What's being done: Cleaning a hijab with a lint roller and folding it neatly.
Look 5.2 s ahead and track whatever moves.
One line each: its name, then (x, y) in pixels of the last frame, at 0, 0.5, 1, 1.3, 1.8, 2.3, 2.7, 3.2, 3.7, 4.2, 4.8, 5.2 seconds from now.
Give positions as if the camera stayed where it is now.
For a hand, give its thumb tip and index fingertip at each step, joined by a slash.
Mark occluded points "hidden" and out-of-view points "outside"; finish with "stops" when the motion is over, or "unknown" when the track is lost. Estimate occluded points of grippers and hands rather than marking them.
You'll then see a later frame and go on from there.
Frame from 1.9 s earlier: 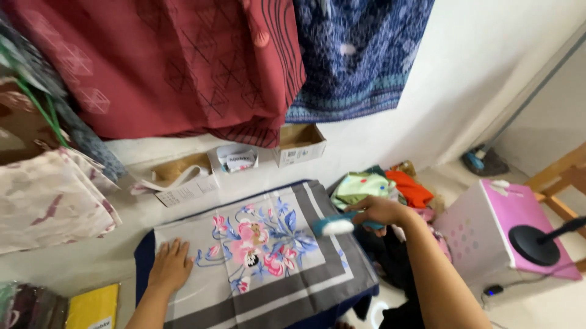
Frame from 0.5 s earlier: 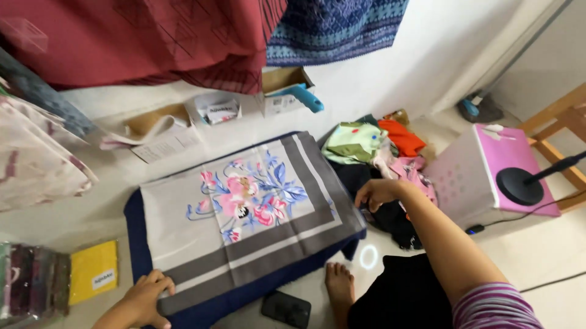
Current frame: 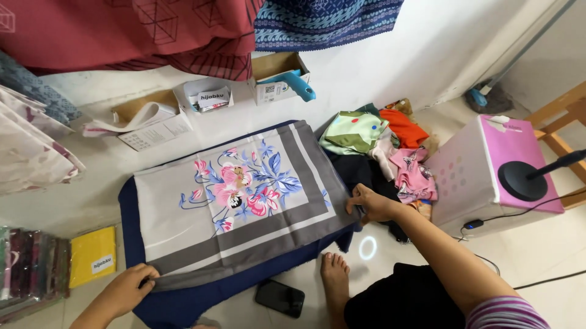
gray floral hijab: (245, 206) (245, 204) (247, 206) (249, 204) (243, 191) (237, 216) (240, 210) (243, 203) (238, 208) (236, 211) (235, 219) (228, 209)
left hand: (153, 282)/(159, 282) (148, 290)/(153, 292) (154, 297)/(163, 296) (154, 301)/(151, 300) (121, 253)/(129, 239) (104, 244)/(111, 242) (152, 212)/(149, 212) (160, 219)/(156, 223) (156, 214)/(154, 213) (139, 239)/(138, 238) (131, 257)/(132, 252) (119, 207)/(121, 215)
right hand: (363, 227)/(348, 214) (358, 225)/(354, 218) (363, 224)/(358, 219) (363, 223)/(360, 217) (358, 183)/(361, 180) (371, 157)/(373, 152) (335, 159)/(331, 156) (326, 168)/(328, 171) (321, 167)/(319, 167) (342, 172)/(342, 172) (339, 171)/(343, 175) (306, 127)/(305, 125)

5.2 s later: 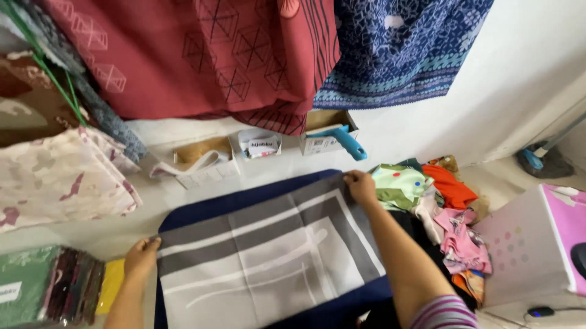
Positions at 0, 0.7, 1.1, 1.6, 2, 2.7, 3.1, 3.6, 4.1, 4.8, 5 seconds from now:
gray floral hijab: (266, 259) (263, 254) (266, 263) (275, 262) (276, 261) (272, 261) (267, 260) (263, 251) outside (291, 315) (288, 273)
left hand: (159, 239)/(158, 247) (170, 242)/(168, 248) (171, 241)/(167, 245) (169, 247)/(165, 244) (172, 246)/(170, 243) (159, 244)/(154, 239) (150, 250)/(148, 243) (100, 235)/(96, 231) outside (7, 253)/(13, 241) (86, 218)/(87, 215)
right hand: (345, 178)/(345, 175) (338, 182)/(337, 182) (338, 184)/(339, 181) (340, 183)/(342, 182) (341, 183)/(343, 181) (345, 181)/(347, 174) (348, 182)/(347, 177) (395, 159)/(395, 156) outside (496, 149)/(489, 142) (436, 152)/(434, 146)

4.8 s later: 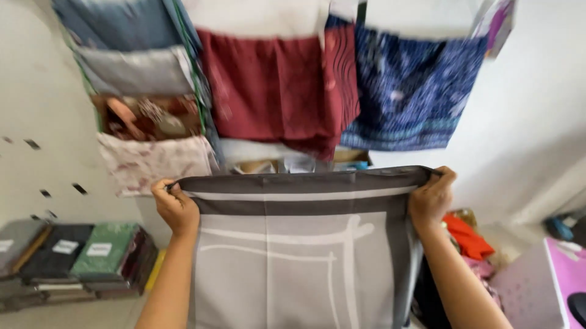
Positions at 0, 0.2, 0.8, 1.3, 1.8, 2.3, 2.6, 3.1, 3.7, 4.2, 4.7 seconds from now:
gray floral hijab: (302, 251) (304, 251) (299, 254) (295, 260) (297, 266) (296, 267) (298, 270) (298, 271) (296, 274) (298, 268) (298, 268)
left hand: (173, 184)/(171, 182) (195, 184)/(193, 184) (215, 195)/(213, 195) (226, 208)/(225, 208) (225, 208)/(213, 212) (223, 246)/(212, 244) (223, 273)/(214, 277) (222, 274)/(216, 279) (217, 287)/(207, 291) (269, 268)/(267, 250) (265, 229)/(260, 218)
right hand: (442, 173)/(439, 169) (417, 180)/(416, 176) (377, 192)/(379, 188) (360, 204)/(359, 203) (356, 203)/(364, 198) (364, 231)/(375, 222) (375, 253)/(380, 244) (382, 261)/(383, 246) (387, 267)/(385, 253) (332, 255)/(332, 238) (329, 233)/(331, 218)

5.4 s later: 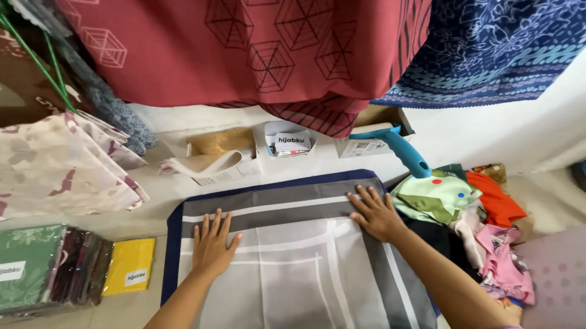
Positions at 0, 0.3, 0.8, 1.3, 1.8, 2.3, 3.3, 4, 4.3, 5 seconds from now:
blue lint roller: (393, 143) (393, 143) (393, 143) (393, 143) (385, 138) (431, 123) (316, 255) (289, 237) (284, 226) (377, 195)
left hand: (240, 233)/(229, 212) (232, 235)/(221, 214) (236, 237)/(223, 215) (204, 243)/(194, 222) (139, 251)/(117, 240) (129, 300)/(126, 281) outside/(183, 287) (217, 266)/(214, 246) (216, 263)/(210, 241) (219, 262)/(213, 237)
right hand: (352, 216)/(348, 193) (355, 202)/(352, 184) (333, 208)/(335, 186) (365, 214)/(366, 192) (394, 133)/(407, 121) (452, 168)/(462, 129) (349, 254)/(327, 243) (319, 240)/(303, 225) (310, 223)/(295, 215) (415, 206)/(398, 189)

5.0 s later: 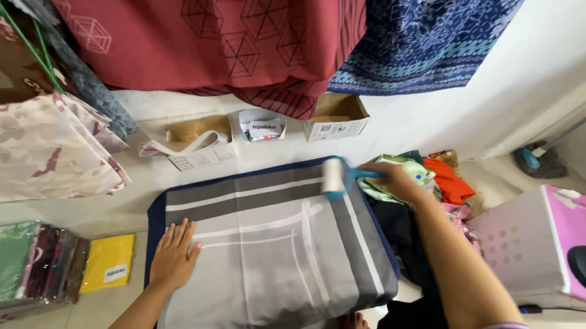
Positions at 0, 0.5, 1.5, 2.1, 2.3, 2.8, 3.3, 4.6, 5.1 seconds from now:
blue lint roller: (343, 176) (343, 185) (346, 118) (350, 126) stops
gray floral hijab: (270, 249) (270, 249) (270, 249) (270, 249) (270, 244) (268, 231) (269, 232) (285, 290) (287, 284)
left hand: (200, 244)/(193, 222) (197, 245)/(191, 223) (175, 236)/(172, 219) (163, 234)/(159, 222) (178, 221)/(177, 209) (185, 197)/(183, 188) (180, 195)/(175, 193) outside (167, 260)/(156, 261)
right hand: (375, 183)/(360, 168) (368, 181)/(354, 175) (360, 133)/(368, 113) (363, 179)/(362, 174) (349, 182)/(345, 167) (336, 172)/(331, 160) (340, 172)/(337, 165) (395, 263)/(395, 267) (375, 229)/(370, 217)

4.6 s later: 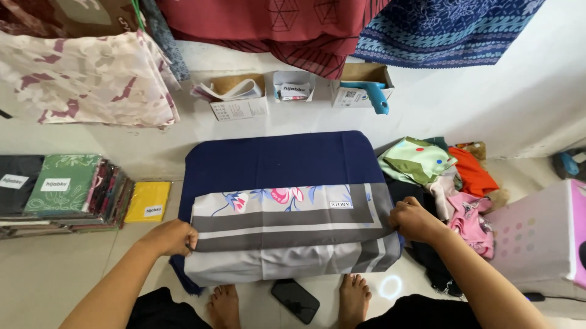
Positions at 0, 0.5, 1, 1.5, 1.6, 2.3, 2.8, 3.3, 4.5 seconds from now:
gray floral hijab: (293, 233) (294, 229) (291, 232) (293, 233) (291, 231) (292, 230) (291, 233) (288, 236) (280, 197)
left hand: (187, 257)/(191, 250) (197, 196)/(189, 197) (198, 197)/(187, 191) (203, 202)/(195, 204) (206, 203)/(194, 203) (199, 199)/(195, 193) (196, 200)/(198, 197) (179, 205)/(178, 206) (191, 149)/(186, 148)
right hand: (397, 227)/(397, 230) (383, 195)/(380, 186) (372, 192)/(366, 182) (372, 194)/(368, 184) (371, 194)/(368, 184) (370, 192)/(368, 185) (374, 192)/(377, 187) (390, 192)/(392, 190) (363, 137)/(368, 136)

